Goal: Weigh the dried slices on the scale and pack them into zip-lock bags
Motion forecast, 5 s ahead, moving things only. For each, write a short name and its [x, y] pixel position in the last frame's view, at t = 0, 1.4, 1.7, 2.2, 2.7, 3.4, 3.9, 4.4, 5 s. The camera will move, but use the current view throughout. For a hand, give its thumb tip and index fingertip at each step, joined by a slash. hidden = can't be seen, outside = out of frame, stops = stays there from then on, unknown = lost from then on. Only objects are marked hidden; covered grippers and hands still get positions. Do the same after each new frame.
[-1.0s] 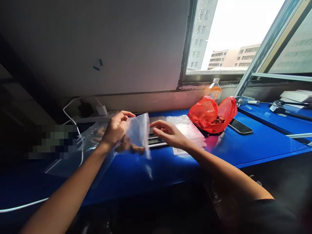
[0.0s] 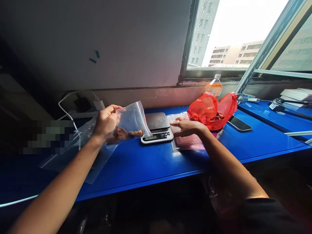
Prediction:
clear zip-lock bag: [129, 123] [133, 133] [135, 136] [136, 135] [136, 137] [139, 132] [140, 135] [144, 139] [139, 139]
left hand: [121, 114]/[125, 111] [134, 123]/[134, 121] [135, 124]/[137, 123] [130, 122]/[135, 120] [131, 123]/[137, 121] [156, 133]/[150, 136] [155, 133]/[150, 138] [153, 137]/[149, 141] [151, 141]/[149, 149]
right hand: [174, 136]/[168, 125] [150, 130]/[149, 134] [152, 135]/[150, 132] [156, 129]/[149, 125] [153, 137]/[149, 129] [151, 133]/[153, 123] [150, 139]/[150, 125] [151, 136]/[151, 125] [149, 130]/[154, 135]

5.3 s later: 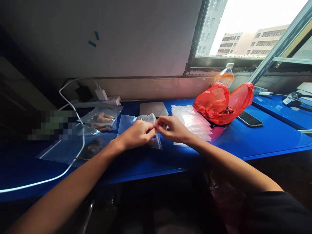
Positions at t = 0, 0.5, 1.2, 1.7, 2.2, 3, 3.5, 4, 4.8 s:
clear zip-lock bag: [141, 129] [141, 128] [141, 127] [140, 128] [145, 122] [150, 124] [149, 114] [151, 82] [257, 105]
left hand: [155, 132]/[152, 139] [156, 133]/[154, 139] [155, 131]/[152, 138] [155, 130]/[151, 136] [155, 125]/[151, 135] [163, 141]/[162, 111] [157, 130]/[149, 98] [161, 98]/[117, 25] [214, 94]/[214, 93]
right hand: [156, 128]/[158, 130] [156, 123]/[154, 116] [158, 131]/[153, 125] [158, 127]/[154, 122] [161, 125]/[155, 123] [153, 141]/[152, 115] [162, 114]/[163, 109] [171, 113]/[162, 109] [248, 118]/[271, 111]

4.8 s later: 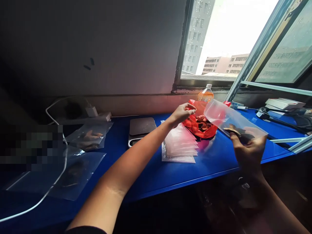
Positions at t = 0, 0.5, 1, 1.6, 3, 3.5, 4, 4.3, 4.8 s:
clear zip-lock bag: [233, 122] [213, 105] [189, 108] [149, 114] [153, 159] [162, 170] [153, 156] [150, 150] [150, 138]
left hand: [197, 113]/[197, 112] [195, 114]/[195, 111] [154, 126]/[155, 125] [130, 118]/[133, 123] [141, 135]/[139, 138] [148, 141]/[146, 146] [138, 132]/[139, 135] [132, 128]/[132, 130] [133, 124]/[134, 126]
right hand: [227, 134]/[245, 128] [216, 104]/[222, 106] unknown

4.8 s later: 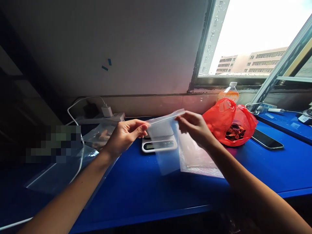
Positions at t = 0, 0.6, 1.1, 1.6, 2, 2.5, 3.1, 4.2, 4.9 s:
clear zip-lock bag: [168, 142] [198, 135] [202, 137] stops
clear zip-lock bag: [99, 136] [109, 126] [148, 145] [155, 150] [156, 153] [153, 153] [152, 170] [147, 173] [151, 176]
left hand: [149, 125]/[149, 127] [111, 125]/[107, 118] [146, 140]/[155, 125] [149, 147]/[162, 136] [151, 151]/[165, 141] [156, 143]/[162, 139] [163, 152]/[163, 153] [163, 153]/[168, 152] [161, 146]/[162, 147]
right hand: [177, 116]/[177, 121] [200, 122]/[203, 126] [169, 130]/[166, 130] [170, 139]/[168, 132] [168, 144]/[165, 136] [166, 146]/[165, 134] [164, 154]/[164, 138] [167, 155]/[162, 135] [166, 150]/[164, 133]

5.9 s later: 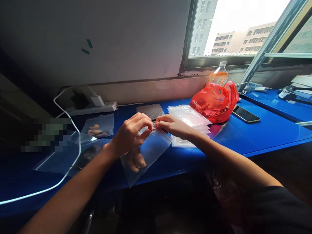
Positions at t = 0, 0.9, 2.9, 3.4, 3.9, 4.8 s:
clear zip-lock bag: [143, 152] [144, 152] [138, 95] [230, 80] [237, 85] [236, 66]
left hand: [153, 129]/[153, 131] [154, 129]/[156, 130] [139, 46]/[131, 49] [208, 88]/[211, 86] [211, 106]/[213, 99] [189, 95]/[184, 81]
right hand: [157, 127]/[159, 133] [158, 128]/[156, 121] [167, 103]/[158, 116] [234, 95]/[231, 94] [249, 98]/[259, 95] [251, 48]/[248, 47]

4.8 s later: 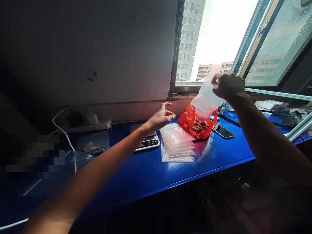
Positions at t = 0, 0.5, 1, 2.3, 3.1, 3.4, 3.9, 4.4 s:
clear zip-lock bag: [209, 96] [145, 114] [142, 125] [150, 149] [159, 162] [158, 162] [151, 156] [138, 147]
left hand: [176, 116]/[172, 105] [135, 111]/[134, 108] [127, 119]/[124, 124] [133, 133]/[130, 138] [146, 142]/[145, 142] [145, 140]/[143, 142] [139, 134]/[139, 136] [126, 124]/[127, 126]
right hand: [216, 86]/[214, 85] [161, 107]/[161, 110] [160, 123]/[160, 125] [157, 123]/[161, 130] [148, 142]/[141, 136] [148, 141]/[142, 135] [147, 136]/[145, 131] [152, 128]/[152, 123]

